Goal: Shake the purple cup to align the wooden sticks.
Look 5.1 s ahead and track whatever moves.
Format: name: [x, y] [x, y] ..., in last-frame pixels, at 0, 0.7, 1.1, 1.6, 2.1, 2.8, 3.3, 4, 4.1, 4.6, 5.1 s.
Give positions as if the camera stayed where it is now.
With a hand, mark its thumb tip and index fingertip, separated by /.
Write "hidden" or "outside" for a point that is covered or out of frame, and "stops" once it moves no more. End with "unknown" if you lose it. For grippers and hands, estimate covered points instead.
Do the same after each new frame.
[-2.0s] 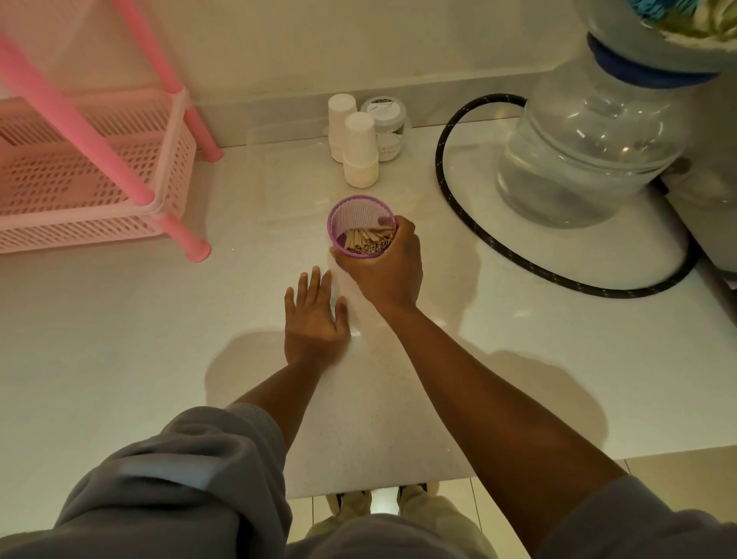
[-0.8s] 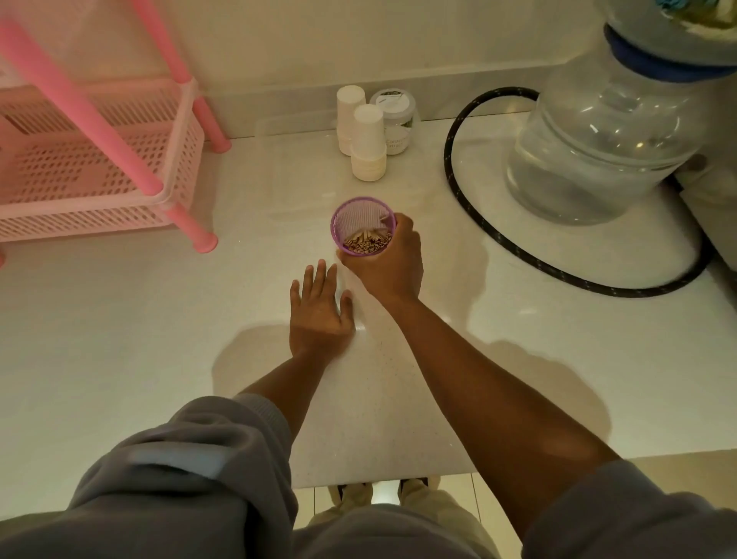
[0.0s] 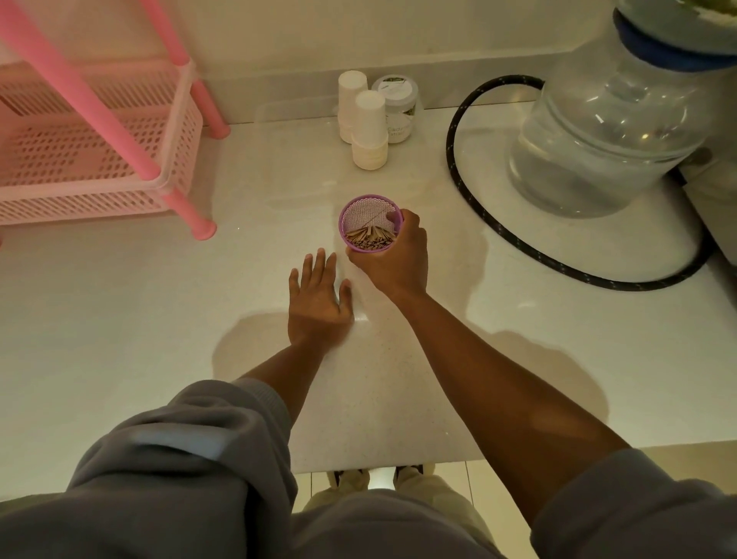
purple mesh cup: [371, 226] [366, 215] [367, 217] [363, 235] [359, 240] [347, 230] [356, 211] [349, 238] [352, 243] [343, 251] [341, 250]
bunch of wooden sticks: [371, 237] [366, 225] [369, 229] [368, 242] [366, 243] [357, 225] [366, 198] [348, 223] [348, 226] [338, 234] [336, 231]
left hand: [349, 281]/[329, 253] [349, 279]/[329, 252] [349, 279]/[330, 253] [348, 279]/[330, 253] [352, 279]/[328, 252] [375, 267]/[337, 224] [391, 238]/[340, 210] [384, 258]/[338, 218] [385, 260]/[340, 223] [378, 254]/[330, 233] [378, 257]/[328, 233]
right hand: [347, 246]/[396, 212] [340, 235]/[387, 200] [343, 237]/[389, 201] [344, 254]/[382, 215] [344, 263]/[370, 212] [343, 266]/[355, 202] [339, 239]/[373, 175] [340, 245]/[352, 198] [342, 242]/[351, 204] [335, 240]/[325, 209] [328, 240]/[322, 200]

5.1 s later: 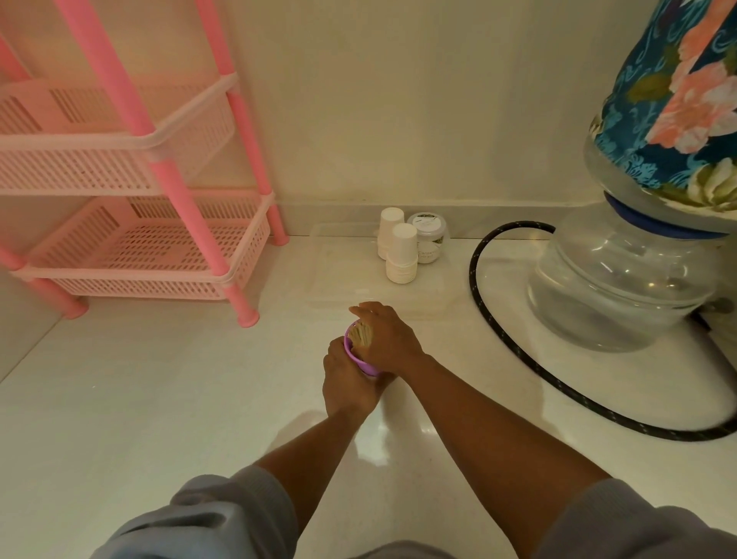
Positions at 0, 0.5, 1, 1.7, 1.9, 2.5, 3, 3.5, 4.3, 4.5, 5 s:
right hand: [353, 342]/[353, 306] [368, 332]/[368, 303] [374, 327]/[385, 298] [382, 333]/[383, 308] [376, 329]/[373, 307] [369, 331]/[368, 304] [368, 330]/[364, 304] [380, 328]/[393, 299] [374, 333]/[375, 311] [367, 334]/[367, 309] [357, 340]/[353, 317]

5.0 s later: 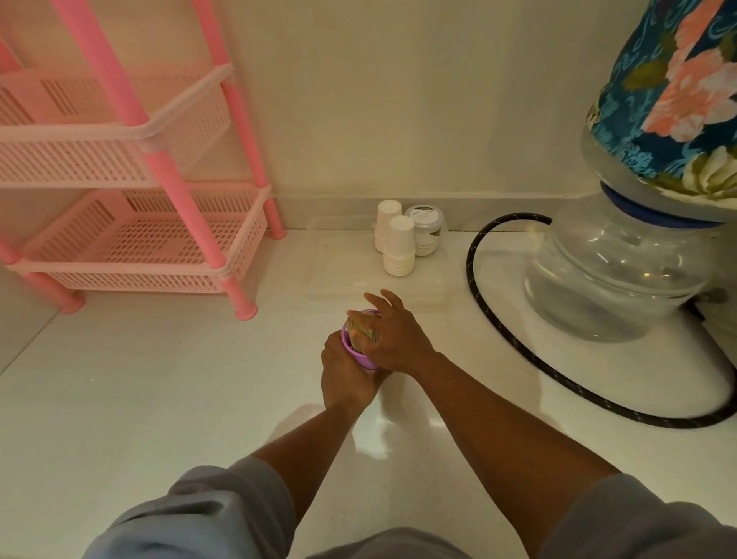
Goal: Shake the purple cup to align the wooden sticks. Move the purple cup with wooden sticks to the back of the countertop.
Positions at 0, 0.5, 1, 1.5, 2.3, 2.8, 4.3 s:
purple mesh cup: [362, 345] [361, 345] [362, 346] [365, 342] [361, 322] [340, 298] [331, 252]
bunch of wooden sticks: [359, 332] [359, 332] [360, 333] [367, 329] [362, 312] [342, 287] [331, 241]
left hand: [392, 353]/[354, 328] [393, 352]/[354, 330] [387, 350]/[353, 330] [396, 360]/[350, 329] [388, 363]/[352, 339] [381, 360]/[349, 330] [374, 359]/[344, 333]
right hand: [355, 332]/[350, 309] [355, 335]/[348, 312] [355, 334]/[349, 313] [350, 351]/[373, 297] [346, 339]/[372, 285] [326, 312]/[354, 263] [313, 257]/[347, 228]

